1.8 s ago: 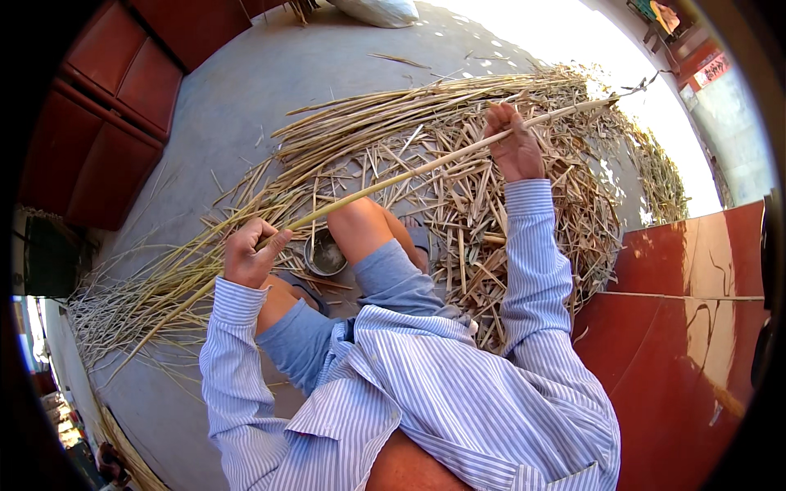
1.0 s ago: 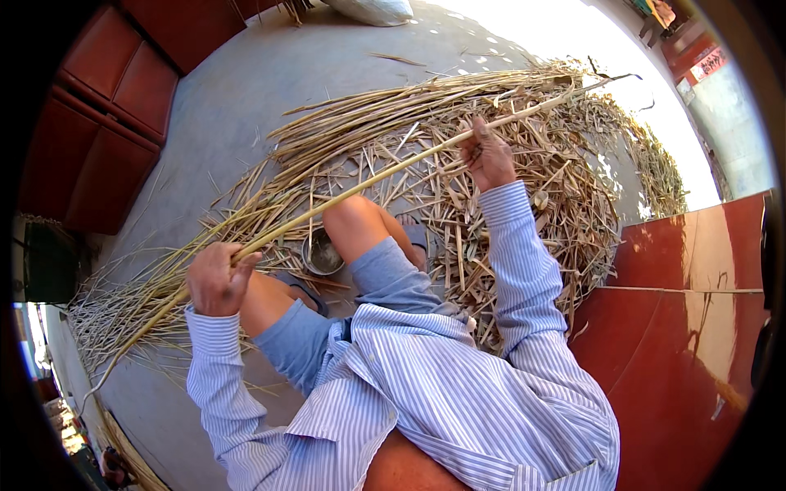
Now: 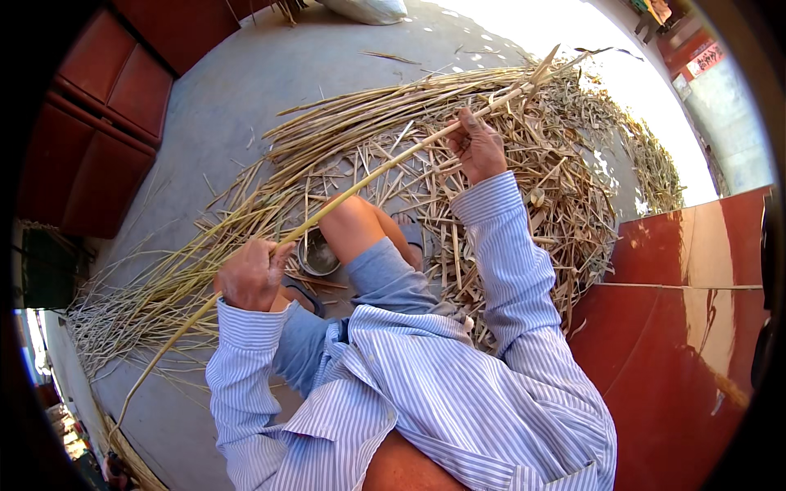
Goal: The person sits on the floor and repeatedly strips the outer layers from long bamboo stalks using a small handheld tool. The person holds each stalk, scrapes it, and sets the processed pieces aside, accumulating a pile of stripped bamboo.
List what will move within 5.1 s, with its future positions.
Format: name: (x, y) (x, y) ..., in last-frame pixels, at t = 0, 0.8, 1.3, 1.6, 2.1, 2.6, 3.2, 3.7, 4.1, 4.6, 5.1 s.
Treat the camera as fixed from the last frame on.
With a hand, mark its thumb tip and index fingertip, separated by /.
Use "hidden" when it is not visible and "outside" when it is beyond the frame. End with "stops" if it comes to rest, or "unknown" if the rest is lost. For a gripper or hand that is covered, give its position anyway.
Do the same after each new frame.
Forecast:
long yellow-green bamboo stalk: (366, 182) (372, 179) (382, 182) (380, 185) (386, 195) (375, 195) (380, 199) (382, 201) (371, 201) (385, 204) (386, 206)
left hand: (290, 247)/(271, 252) (293, 240)/(274, 246) (301, 239)/(285, 253) (312, 237)/(298, 246) (301, 260)/(285, 261) (251, 280)/(237, 291) (300, 257)/(282, 255) (296, 268)/(283, 279) (273, 280)/(259, 283) (350, 238)/(335, 242) (359, 237)/(341, 241)
right hand: (468, 110)/(460, 119) (479, 119)/(470, 113) (524, 111)/(513, 109) (455, 141)/(444, 134) (491, 124)/(486, 132) (512, 120)/(505, 115) (504, 125)/(493, 133) (485, 134)/(472, 124) (501, 118)/(492, 115) (509, 123)/(501, 125) (460, 148)/(451, 151)

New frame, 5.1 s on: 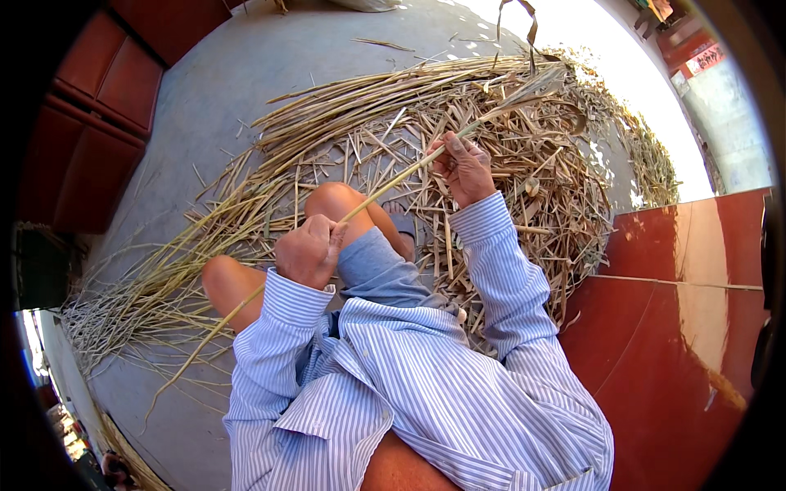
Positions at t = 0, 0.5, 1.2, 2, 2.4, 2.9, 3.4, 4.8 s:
long yellow-green bamboo stalk: (375, 195) (373, 196) (382, 203) (366, 167) (395, 178) (368, 165) (393, 187) (402, 196)
left hand: (346, 227)/(328, 232) (332, 239)/(315, 243) (336, 246)/(320, 249) (288, 238)/(276, 245) (321, 232)/(306, 235) (297, 232)/(285, 238) (314, 243)/(302, 243) (393, 171)/(369, 165)
right hand: (452, 135)/(443, 138) (459, 131)/(448, 133) (491, 126)/(482, 130) (505, 142)/(502, 141) (527, 129)/(516, 135) (498, 159)/(494, 162) (516, 127)/(504, 124) (490, 140)/(480, 142)

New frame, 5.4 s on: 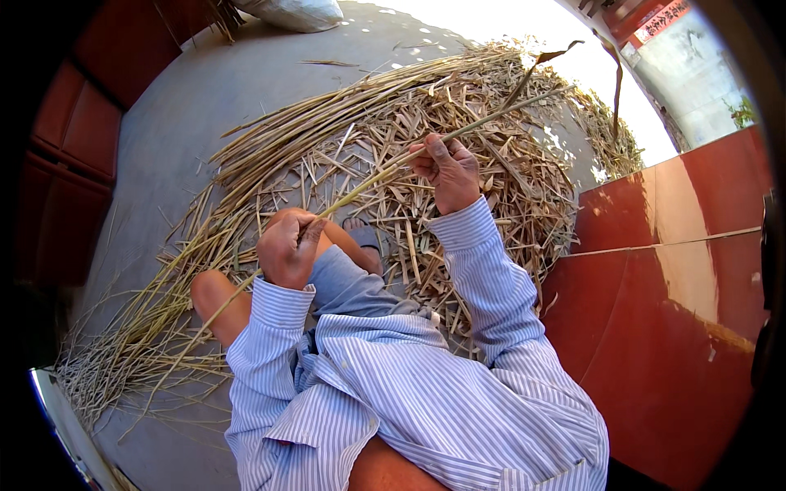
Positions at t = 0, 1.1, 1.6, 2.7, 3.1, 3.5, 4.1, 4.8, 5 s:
long yellow-green bamboo stalk: (359, 190) (378, 196) (379, 195) (385, 215) (380, 230) (362, 237) (236, 277) (153, 332) hidden
left hand: (323, 221)/(313, 222) (309, 251)/(295, 251) (285, 268)/(272, 272) (276, 297)/(263, 301) (279, 305)/(265, 307) (280, 307)/(266, 309) (283, 270)/(271, 271) (171, 309)/(168, 311) (178, 333)/(175, 333)
right hand: (434, 137)/(428, 140) (488, 122)/(482, 126) (569, 132)/(551, 134) (540, 119)/(525, 119) (526, 122)/(520, 131) (547, 119)/(532, 126) (507, 143)/(505, 150) (233, 258)/(229, 257) (304, 180)/(302, 178)

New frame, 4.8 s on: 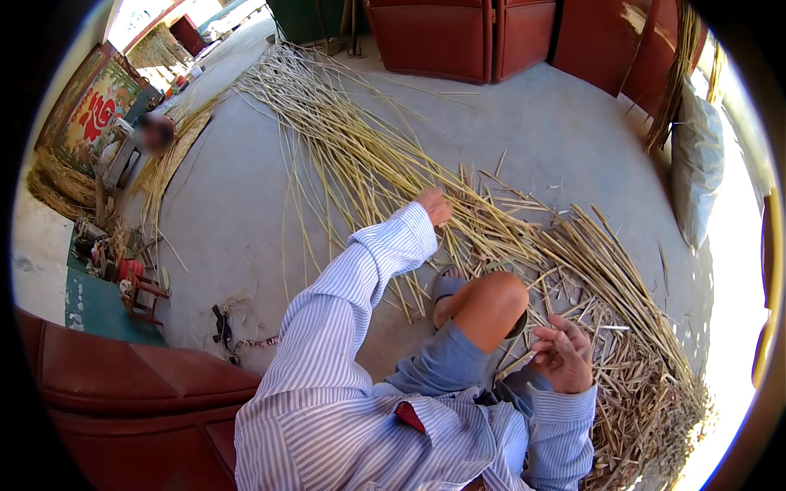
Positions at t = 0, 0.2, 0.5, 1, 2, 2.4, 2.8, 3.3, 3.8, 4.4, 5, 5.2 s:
long bamboo stalk with dry husk: hidden hidden hidden hidden (605, 297) (624, 294) (632, 277) (623, 270) (638, 254) (626, 264) (627, 255) (627, 258)
left hand: (444, 214)/(440, 209) (414, 220)/(411, 215) (431, 211)/(429, 210) (589, 273)/(590, 261) (556, 301)/(562, 289) (572, 281)/(584, 269) (610, 257)/(616, 247) (612, 262)/(615, 249) (595, 221)/(587, 215) (602, 236)/(595, 227) (601, 232)/(601, 225) (602, 234)/(602, 227)
right hand: (567, 332)/(560, 319) (618, 356)/(616, 349) (609, 397)/(610, 396) (576, 391)/(576, 393) (608, 296)/(608, 302) (641, 303)/(640, 303) (655, 295)/(650, 294) (645, 279)/(636, 279) (676, 293)/(672, 287) (663, 299)/(658, 296) (654, 286)/(647, 283) (648, 282)/(640, 280)

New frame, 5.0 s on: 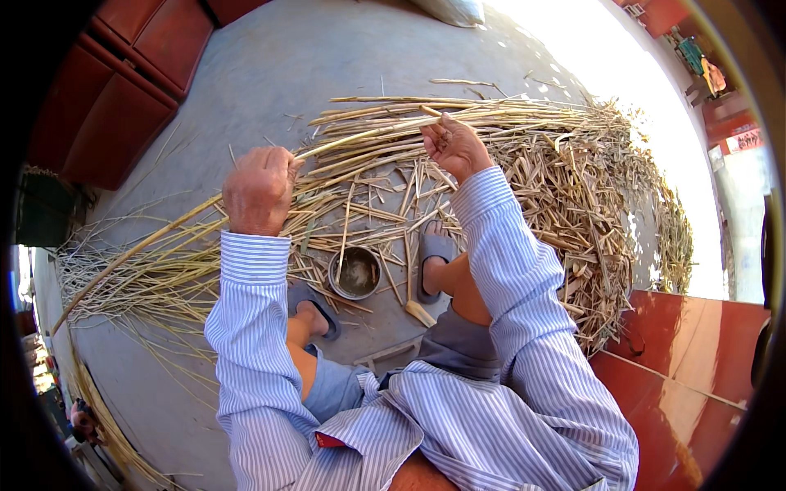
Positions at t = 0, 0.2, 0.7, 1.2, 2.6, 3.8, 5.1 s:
long bamboo stalk with dry husk: (368, 133) (369, 138) (366, 136) (356, 142) (353, 141) (342, 149) (348, 148)
left hand: (301, 164)/(288, 165) (305, 164)/(293, 163) (283, 176)/(270, 168) (310, 161)/(299, 161) (300, 174)/(290, 174) (291, 184)/(281, 183) (315, 181)/(304, 187)
right hand: (445, 113)/(435, 118) (430, 120)/(420, 128) (437, 114)/(426, 119) (421, 112)/(407, 115) (418, 108)/(408, 113) (394, 113)/(384, 121) (388, 111)/(396, 124)

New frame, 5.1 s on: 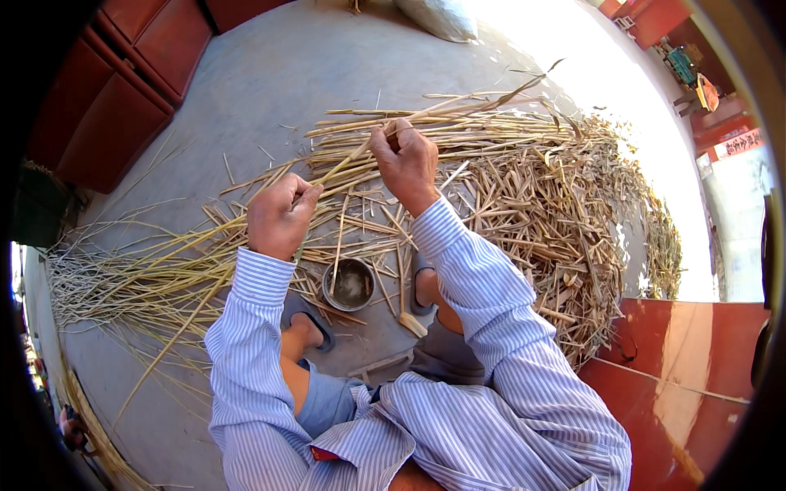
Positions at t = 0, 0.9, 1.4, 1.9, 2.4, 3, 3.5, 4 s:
long bamboo stalk with dry husk: (350, 157) (362, 128) (369, 131) (359, 142) (378, 158) (348, 164) (342, 156) (353, 158)
left hand: (317, 189)/(305, 195) (276, 186)/(270, 195) (282, 192)/(272, 207) (289, 195)/(278, 210) (322, 195)/(307, 204) (323, 187)/(306, 191) (306, 182)/(293, 181) (327, 182)/(312, 183)
right hand: (389, 122)/(397, 135) (441, 102)/(433, 92) (432, 109)/(428, 102) (439, 112)/(434, 106) (436, 119)/(432, 128) (395, 128)/(385, 136) (423, 114)/(414, 124) (377, 134)/(369, 142)

